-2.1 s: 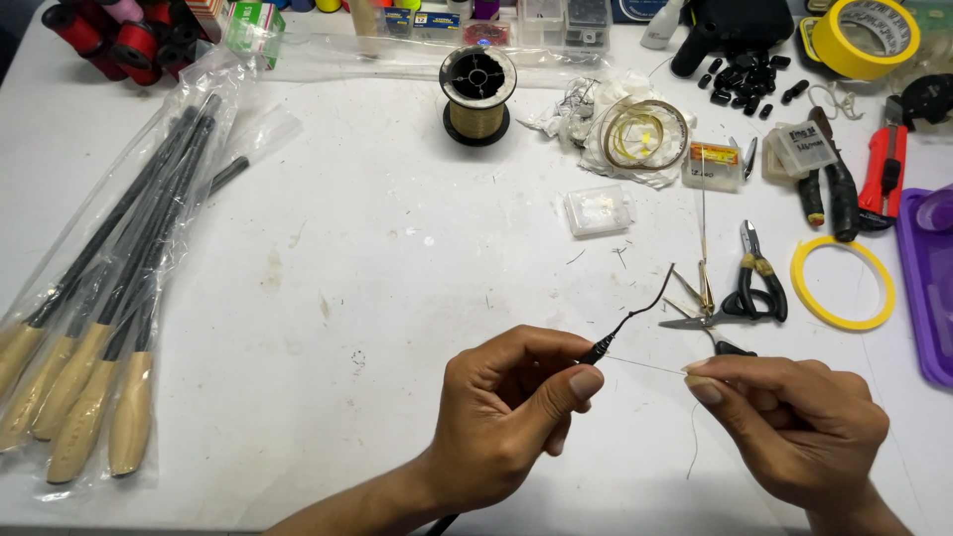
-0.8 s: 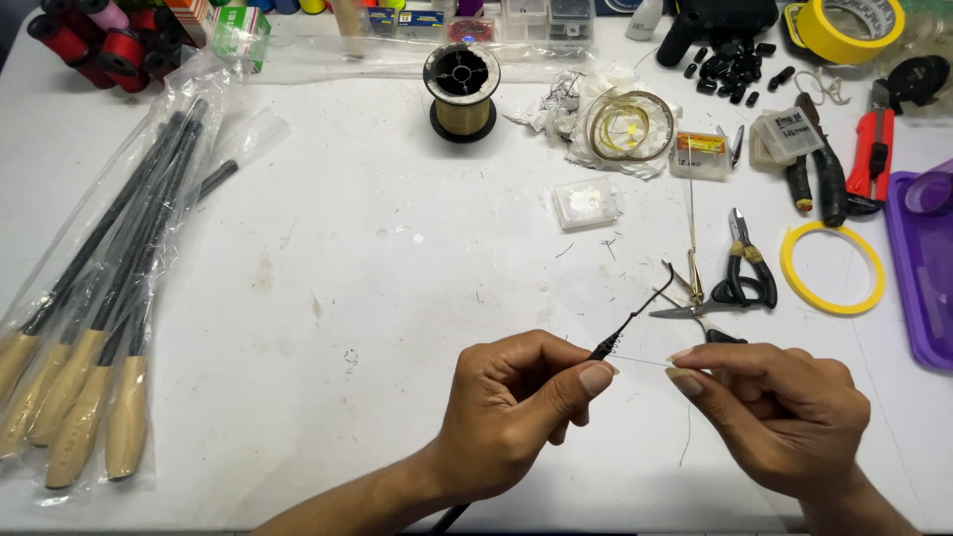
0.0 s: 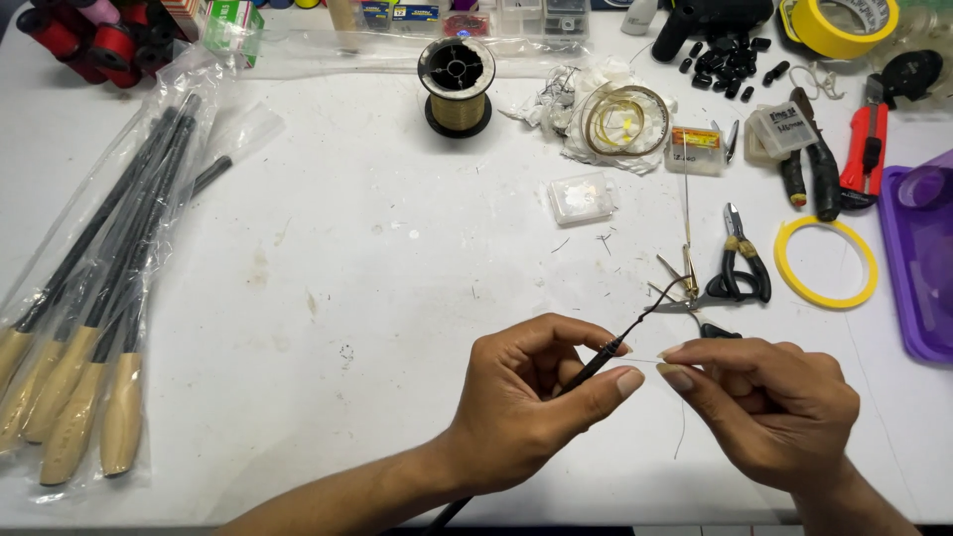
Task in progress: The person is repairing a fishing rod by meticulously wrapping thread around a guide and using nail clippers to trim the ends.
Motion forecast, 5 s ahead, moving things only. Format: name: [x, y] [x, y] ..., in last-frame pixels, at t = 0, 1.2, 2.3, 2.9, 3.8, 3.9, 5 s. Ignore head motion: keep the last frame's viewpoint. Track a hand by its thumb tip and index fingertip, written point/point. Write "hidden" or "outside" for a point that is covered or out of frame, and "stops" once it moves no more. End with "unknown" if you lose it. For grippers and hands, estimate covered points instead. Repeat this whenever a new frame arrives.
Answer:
black fishing rod section: [593, 365] [529, 317] [540, 305] [555, 303] stops
thin dark thread: [658, 362] [583, 391] [580, 385] [574, 390] stops
long metal needle tool: [685, 192] [692, 180] [654, 227] [684, 220] [680, 372] [686, 375] [768, 338]
left hand: [628, 377]/[623, 358] [560, 326]/[563, 333] [571, 313]/[574, 320] [584, 312]/[588, 319] [582, 306]/[589, 313] [582, 306]/[589, 312] [579, 305]/[584, 321]
right hand: [671, 370]/[677, 352] [693, 197]/[700, 209] [660, 229]/[668, 237] [710, 236]/[715, 240] [713, 393]/[727, 373] [720, 396]/[735, 378] [793, 349]/[822, 338]

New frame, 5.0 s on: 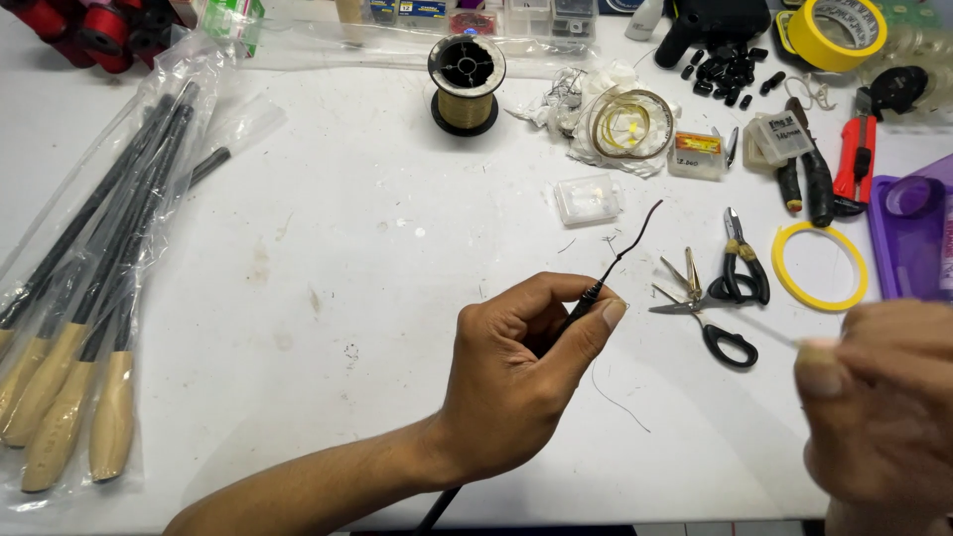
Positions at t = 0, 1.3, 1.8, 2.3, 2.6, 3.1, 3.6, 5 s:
black fishing rod section: [582, 307] [580, 309] [576, 295] [516, 370] [529, 311] [515, 301] [494, 332] [440, 334]
thin dark thread: [605, 395] [598, 384] [606, 388] [618, 332] [618, 292] [593, 271] [589, 283] [640, 252]
long metal needle tool: [789, 341] [698, 196] stops
left hand: [611, 307]/[615, 323] [615, 310]/[615, 321] [617, 297]/[617, 308] [642, 215]/[634, 232] [638, 181]/[626, 196] [587, 198]/[580, 213] [558, 230]/[553, 243] [475, 257]/[474, 272]
right hand: [811, 352]/[838, 341] [515, 490]/[535, 484] [438, 494]/[452, 525] [469, 408]/[459, 449] [484, 355]/[470, 398] [486, 326]/[475, 369] [525, 370]/[516, 385] [816, 237]/[812, 248]

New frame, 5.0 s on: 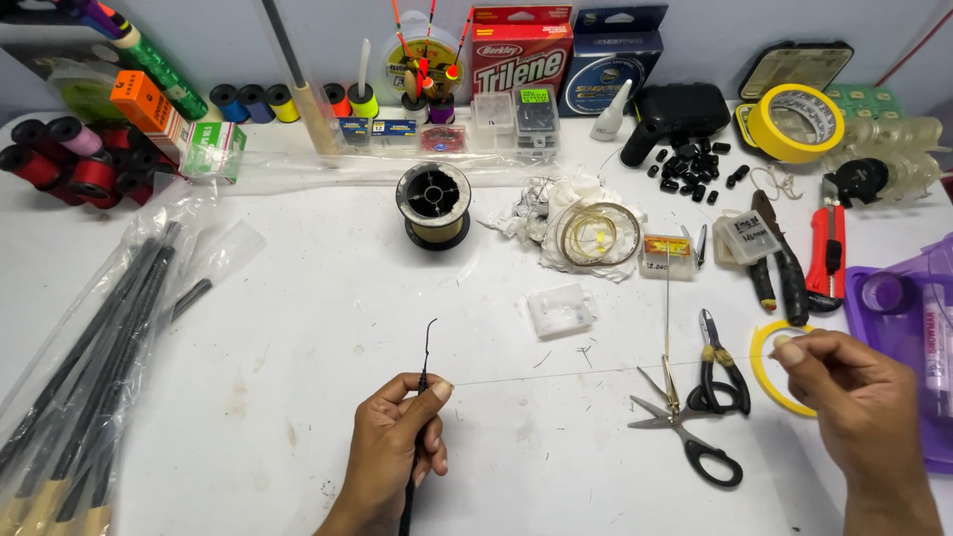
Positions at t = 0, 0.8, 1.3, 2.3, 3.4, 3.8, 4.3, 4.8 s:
black fishing rod section: [412, 469] [411, 495] [414, 501] [415, 498] [416, 493] [436, 508] [492, 529] [478, 533]
thin dark thread: [610, 369] [507, 383] [505, 387] [509, 386] [514, 385] [518, 386] [553, 375] [552, 385]
metal nail clippers: [667, 387] [667, 387] [658, 383] [693, 340] [680, 353] [678, 352] [684, 359] [680, 363]
left hand: [446, 384]/[447, 395] [444, 393]/[447, 402] [447, 395]/[448, 405] [452, 397]/[451, 408] [449, 394]/[450, 404] [478, 399]/[473, 411] [553, 413]/[553, 415] [534, 420]/[535, 421]
right hand: [786, 348]/[785, 357] [717, 356]/[720, 354] [655, 390]/[672, 370] [689, 362]/[695, 365] [669, 369]/[684, 380] [667, 368]/[682, 379] [670, 371]/[683, 381] [667, 377]/[681, 384]

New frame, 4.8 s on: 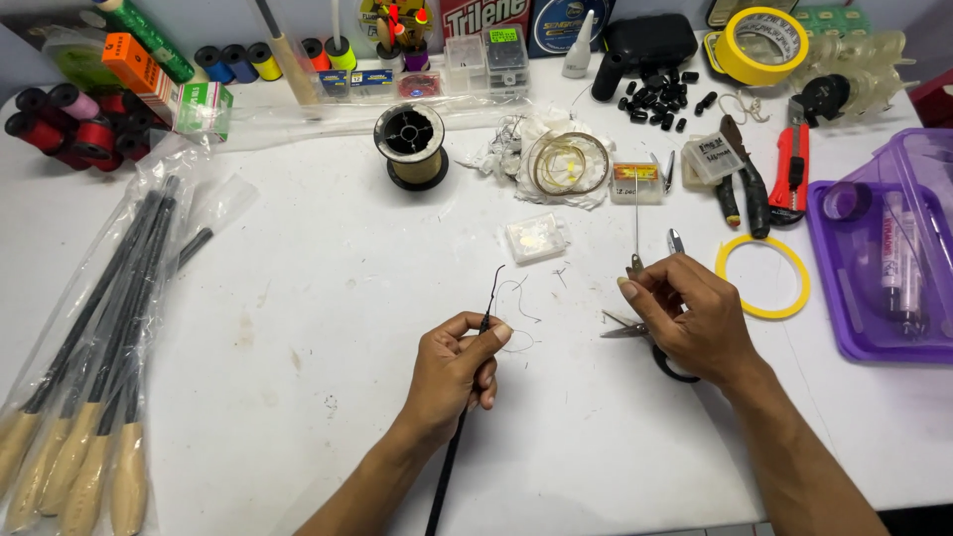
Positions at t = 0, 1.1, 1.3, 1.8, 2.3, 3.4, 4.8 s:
black fishing rod section: [459, 426] [460, 444] [461, 444] [469, 445] [465, 446] [462, 451] [468, 444]
thin dark thread: [521, 298] [517, 299] [518, 297] [505, 283] [502, 283] stops
metal nail clippers: [636, 268] [630, 273] [628, 273] [620, 274] [614, 278] [608, 286] [551, 334]
left hand: [505, 328]/[508, 333] [496, 328]/[493, 320] [505, 333]/[497, 321] [515, 338]/[509, 333] [509, 340]/[512, 339] [508, 337]/[508, 334] [525, 351]/[524, 348]
right hand: [626, 284]/[641, 291] [622, 289]/[637, 296] [619, 291]/[634, 297] [612, 293]/[627, 299] [604, 297]/[619, 302] [599, 306]/[612, 310] [552, 359]/[571, 310]

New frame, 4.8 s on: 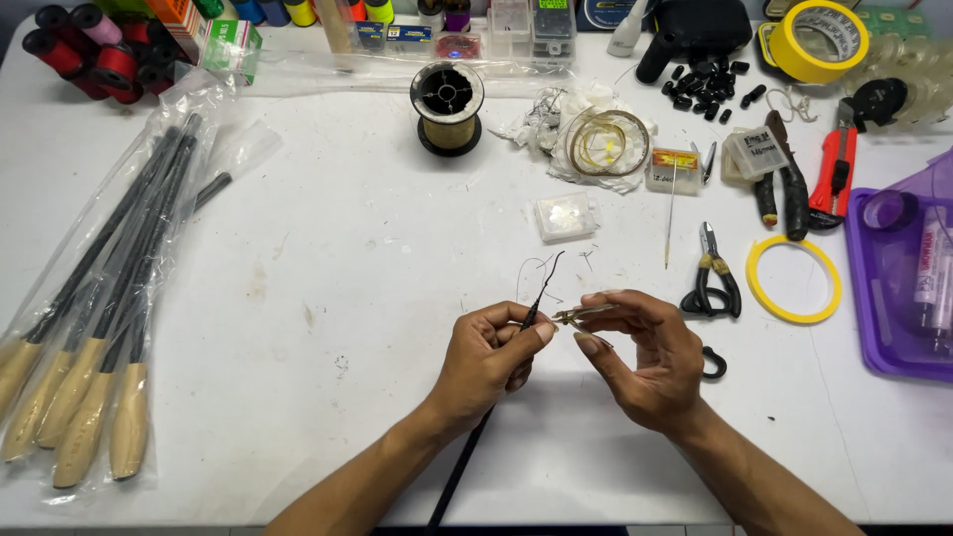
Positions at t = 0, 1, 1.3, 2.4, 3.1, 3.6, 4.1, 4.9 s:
black fishing rod section: [484, 420] [487, 422] [488, 422] [490, 422] [489, 425] [482, 429] [481, 429] [465, 411]
thin dark thread: [527, 261] [528, 260] [528, 260] [528, 260] [530, 261] [529, 258] [529, 260] [568, 318]
metal nail clippers: [582, 316] [576, 329] [570, 334] [570, 336] [569, 334] [616, 285] [612, 306] [605, 339]
left hand: [551, 331]/[549, 328] [558, 340]/[552, 350] [559, 344]/[554, 353] [560, 348]/[558, 355] [560, 345]/[564, 352] [560, 342]/[553, 342] [558, 340]/[551, 340] [532, 317]/[527, 317]
right hand: [581, 341]/[607, 292] [580, 363]/[616, 329] [576, 368]/[612, 337] [576, 368]/[611, 346] [578, 365]/[611, 340] [598, 302]/[616, 256] [583, 309]/[590, 293] [602, 326]/[592, 328]

